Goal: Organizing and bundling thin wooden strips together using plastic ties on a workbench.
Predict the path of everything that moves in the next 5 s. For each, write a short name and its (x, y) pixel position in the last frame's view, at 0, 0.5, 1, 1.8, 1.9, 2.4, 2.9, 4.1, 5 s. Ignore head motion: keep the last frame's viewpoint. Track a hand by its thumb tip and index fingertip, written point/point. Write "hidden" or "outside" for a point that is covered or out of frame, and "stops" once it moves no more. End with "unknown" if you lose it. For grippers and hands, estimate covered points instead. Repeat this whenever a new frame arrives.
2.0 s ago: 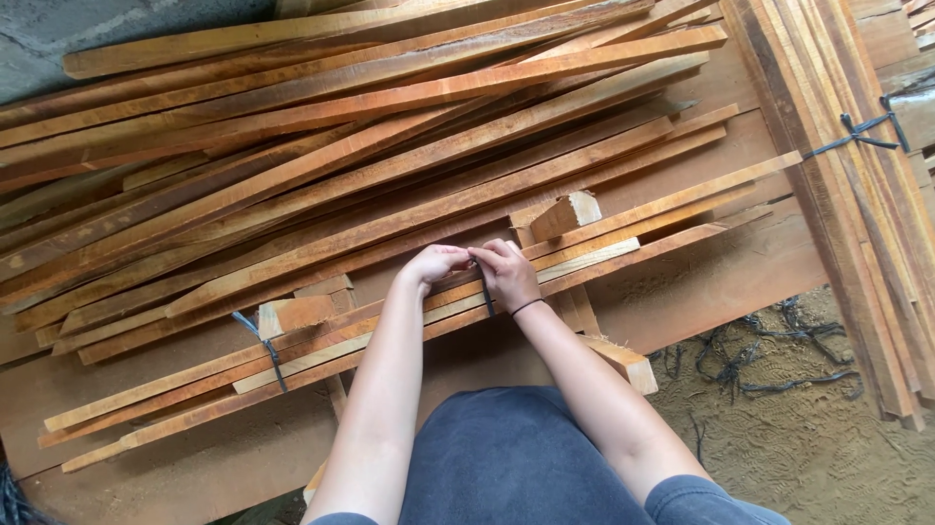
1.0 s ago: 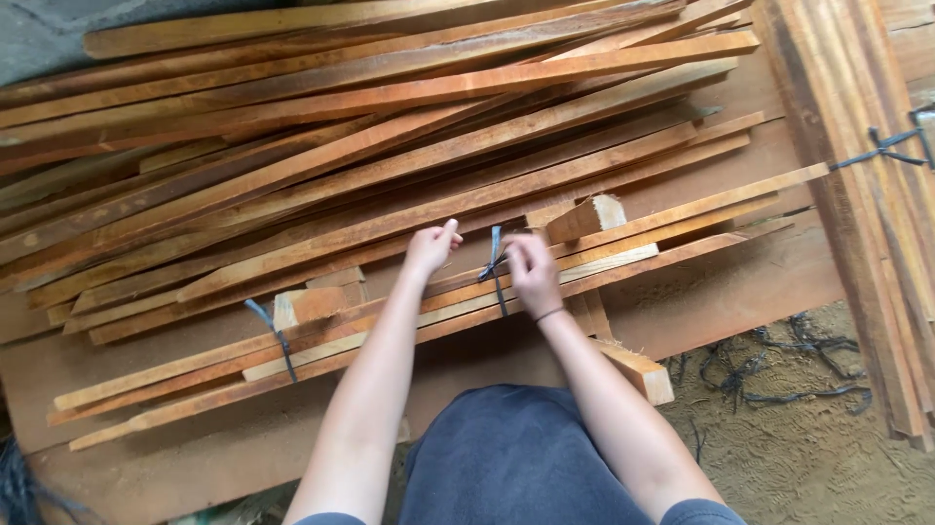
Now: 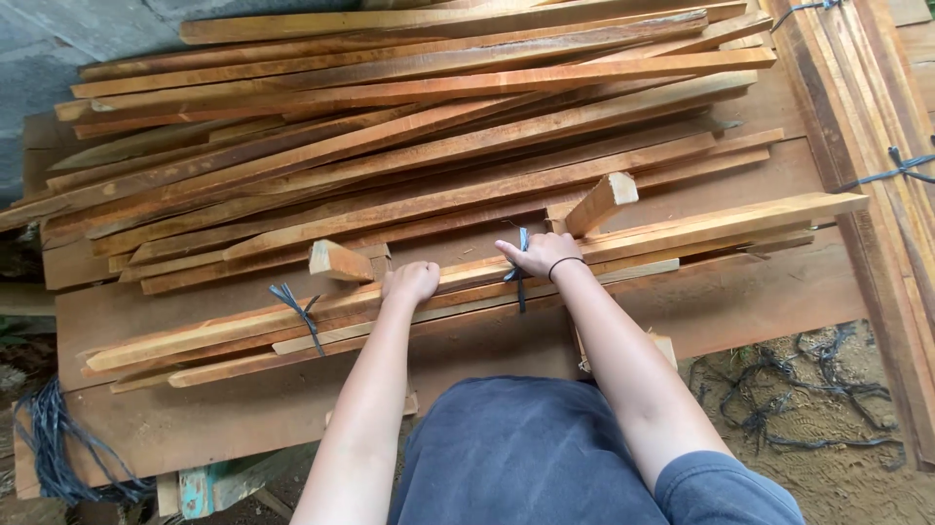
tied bundle of wooden strips: (470, 286) (478, 319) (497, 321) (483, 318) (480, 317) (479, 319) (482, 321) (459, 272) (465, 272)
left hand: (430, 264)/(429, 276) (442, 294)/(439, 304) (447, 296)/(439, 305) (440, 293)/(436, 309) (441, 293)/(436, 309) (439, 295)/(435, 309) (441, 310)/(437, 310) (401, 272)/(423, 286) (433, 232)/(426, 242)
right hand: (498, 243)/(531, 258) (516, 275)/(532, 290) (529, 284)/(539, 290) (529, 276)/(538, 285) (528, 277)/(538, 286) (530, 278)/(540, 289) (529, 281)/(543, 290) (464, 307)/(462, 242) (499, 211)/(516, 229)

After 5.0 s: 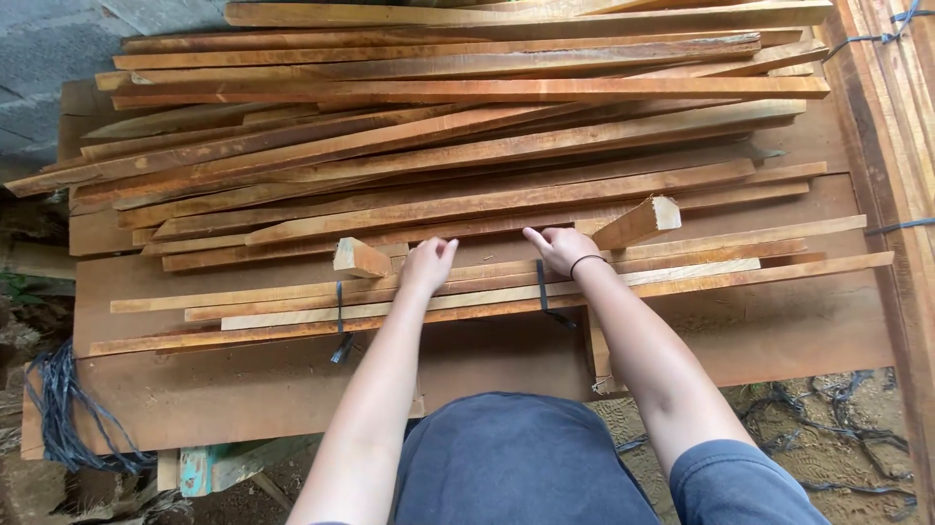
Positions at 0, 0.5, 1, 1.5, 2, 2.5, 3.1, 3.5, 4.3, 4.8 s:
tied bundle of wooden strips: (486, 289) (491, 296) (494, 323) (494, 346) (491, 343) (496, 338) (495, 306) (477, 290) (489, 291) (490, 289)
left hand: (457, 245)/(448, 254) (447, 256)/(433, 274) (446, 299)/(432, 310) (442, 317)/(436, 331) (441, 315)/(433, 333) (424, 328)/(451, 362) (418, 302)/(428, 309) (423, 279)/(431, 289) (405, 296)/(434, 310) (401, 324)/(418, 310)
right hand: (527, 230)/(541, 249) (526, 245)/(548, 267) (535, 288)/(557, 293) (535, 309)/(549, 319) (529, 302)/(548, 318) (474, 310)/(510, 310) (494, 340)/(501, 279) (505, 322)/(504, 251) (489, 295)/(495, 260) (507, 220)/(531, 254)

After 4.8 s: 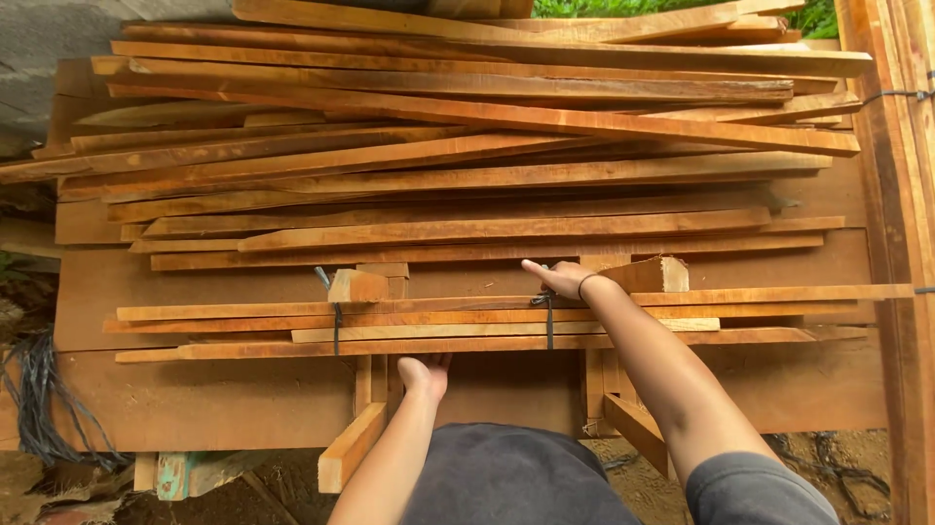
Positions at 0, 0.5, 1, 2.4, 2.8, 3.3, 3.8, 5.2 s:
tied bundle of wooden strips: (497, 324) (495, 330) (505, 305) (727, 359) (778, 334) (809, 285) (825, 258) (845, 270)
left hand: (402, 350)/(419, 335) (396, 317)/(415, 301) (373, 356)/(397, 332) (821, 439)/(799, 402) outside/(893, 311) outside/(929, 242) outside outside/(919, 219)
right hand: (522, 260)/(542, 293) (503, 292)/(534, 291) (551, 338)/(573, 301) outside outside/(916, 464) outside outside outside

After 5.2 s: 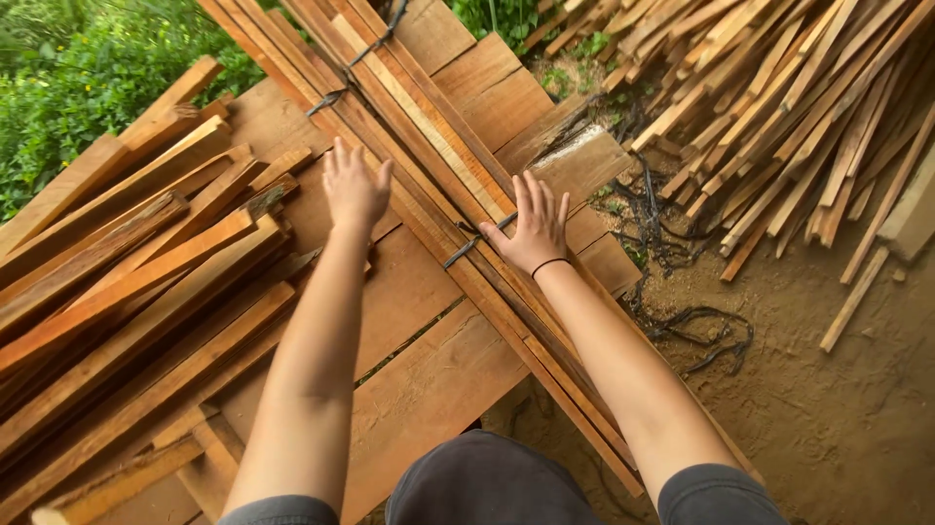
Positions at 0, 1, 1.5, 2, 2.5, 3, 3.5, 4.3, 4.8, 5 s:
tied bundle of wooden strips: (465, 168) (418, 139) stops
wooden strip with tapered end: (131, 408) (131, 408) (131, 408) (131, 408) (131, 408) (131, 408) (147, 391) (33, 428) (51, 503) (98, 465)
left hand: (392, 164)/(360, 151) outside outside outside outside/(5, 519) (78, 468)/(65, 459) (127, 436)/(109, 421) (10, 484)/outside outside outside/(54, 521)
right hand: (480, 225)/(515, 175) outside (47, 394)/(74, 376) (90, 373)/(114, 356) (92, 373)/(118, 358) (75, 413)/(89, 390) (178, 376)/(161, 361) (71, 415)/(45, 402) (82, 507)/(68, 476) (133, 457)/(118, 439)

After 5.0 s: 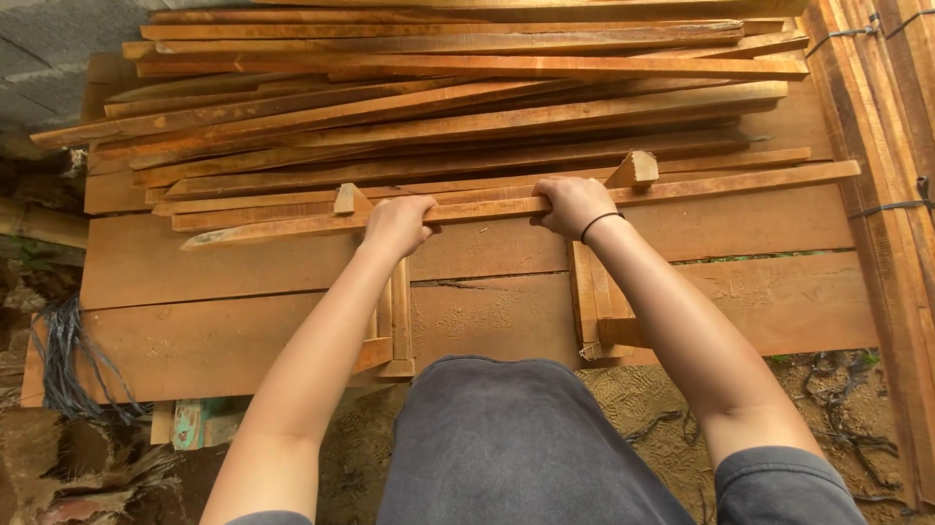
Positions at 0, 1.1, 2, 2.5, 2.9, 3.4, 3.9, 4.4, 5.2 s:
wooden strip with tapered end: (514, 207) (504, 246) (492, 256) (488, 267) (494, 269) (492, 275) (503, 284) (500, 300) (487, 308)
left hand: (426, 232)/(427, 219) (445, 262)/(449, 249) (463, 266)/(444, 250) (463, 269)/(449, 267) (465, 277)/(450, 266) (462, 288)/(448, 271) (468, 297)/(445, 287) (459, 313)/(447, 297) (452, 332)/(442, 303)
right hand: (543, 224)/(538, 201) (525, 249)/(533, 244) (513, 267)/(529, 251) (506, 263)/(523, 259) (505, 272)/(520, 257) (504, 284)/(521, 266) (502, 297)/(521, 278) (512, 309)/(522, 287) (514, 321)/(526, 296)

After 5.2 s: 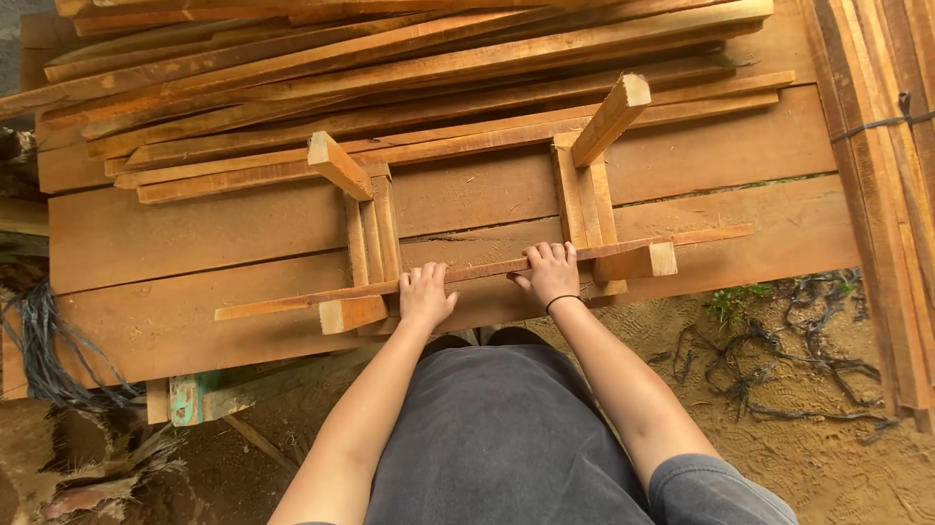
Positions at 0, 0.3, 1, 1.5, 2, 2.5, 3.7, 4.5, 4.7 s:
long reddish wooden strip: (394, 4) (394, 4) (394, 4) (394, 4) (394, 4) (394, 4) (506, 122) (483, 185) (474, 200)
left hand: (455, 296)/(443, 268) (454, 293)/(441, 265) (467, 301)/(449, 270) (462, 302)/(443, 273) (464, 194)/(449, 186) (463, 125)/(453, 124) (453, 151)/(432, 146) (458, 205)/(460, 195) (454, 220)/(455, 212)
right hand: (517, 280)/(527, 254) (505, 268)/(523, 250) (518, 275)/(530, 257) (522, 270)/(533, 259) (504, 193)/(519, 189) (488, 96)/(514, 57) (522, 140)/(546, 119) (523, 195)/(528, 182) (517, 209)/(522, 198)

